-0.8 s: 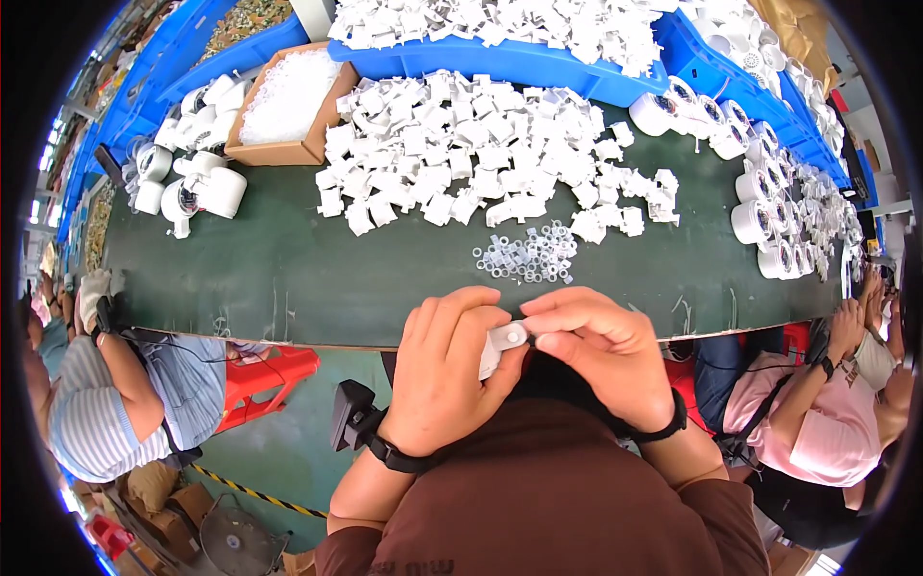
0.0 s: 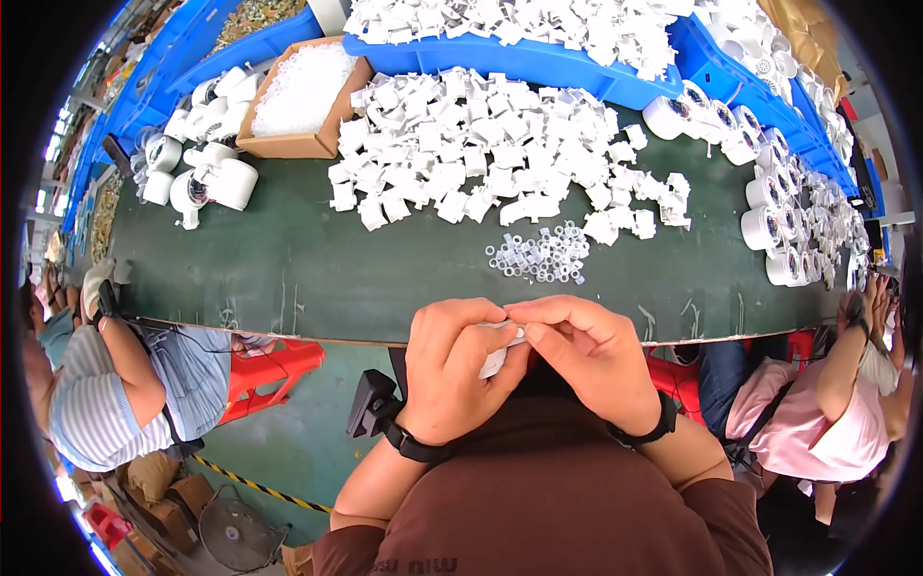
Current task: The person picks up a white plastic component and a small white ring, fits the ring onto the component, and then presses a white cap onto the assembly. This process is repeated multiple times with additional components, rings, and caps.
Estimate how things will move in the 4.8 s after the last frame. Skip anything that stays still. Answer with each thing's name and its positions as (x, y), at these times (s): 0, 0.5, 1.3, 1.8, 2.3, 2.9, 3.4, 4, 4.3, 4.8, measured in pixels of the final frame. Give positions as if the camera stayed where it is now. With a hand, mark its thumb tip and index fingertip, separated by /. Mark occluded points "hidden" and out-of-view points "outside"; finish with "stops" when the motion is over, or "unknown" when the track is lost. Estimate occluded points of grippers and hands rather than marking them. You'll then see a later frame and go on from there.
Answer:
white cylindrical housing with wire: (495, 354) (321, 270) (199, 265) (199, 265) hidden hidden hidden hidden hidden hidden
white cylindrical housing with wire: (785, 268) (785, 268) (748, 269) (661, 301) (503, 341) (523, 345) (519, 348) (511, 351) (504, 354) (546, 374)
small white plastic cap: (603, 228) (603, 228) (603, 228) (603, 228) (603, 228) (603, 228) (603, 226) (604, 225) (613, 231) (570, 317)
left hand: (512, 342)/(504, 333) (316, 288)/(292, 238) (462, 334)/(456, 288) (520, 363)/(531, 328) (512, 343)/(520, 302) (525, 338)/(529, 319) (526, 335)/(528, 322) (506, 328)/(511, 323) (499, 330)/(505, 324) (554, 361)/(560, 346)
right hand: (536, 330)/(515, 316) (638, 270)/(644, 256) (751, 289)/(769, 249) (644, 346)/(697, 274) (550, 361)/(555, 295) (544, 338)/(540, 328) (599, 244)/(595, 219) (599, 234)/(589, 198) (614, 234)/(611, 214) (579, 325)/(572, 316)

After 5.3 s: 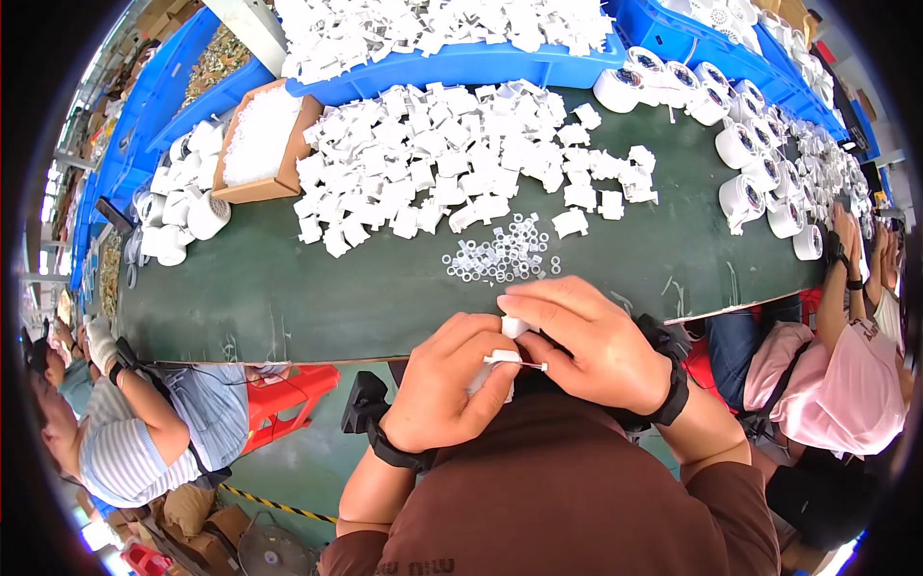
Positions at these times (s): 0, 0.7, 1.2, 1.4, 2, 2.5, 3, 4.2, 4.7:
white cylindrical housing with wire: (492, 376) (448, 339) (454, 337) (455, 334) (464, 347) (461, 354) (466, 356) (410, 366) (172, 263)
small white plastic cap: (515, 324) (471, 324) (463, 323) (456, 317) (481, 325) (477, 329) (479, 337) (431, 348) (150, 266)
small translucent white ring: hidden hidden hidden hidden (555, 268) (553, 259) (499, 335) (457, 347) hidden
left hand: (510, 367)/(512, 355) (458, 327)/(460, 285) (471, 340)/(470, 295) (474, 341)/(467, 296) (480, 341)/(482, 309) (479, 343)/(481, 311) (492, 350)/(495, 318) (429, 355)/(421, 340) (342, 324)/(322, 296)
right hand: (528, 332)/(505, 296) (489, 348)/(471, 296) (487, 344)/(477, 303) (485, 339)/(475, 300) (564, 292)/(559, 275) (569, 270)/(567, 260) (526, 340)/(509, 329) (502, 353)/(487, 348) (677, 184)/(681, 174)

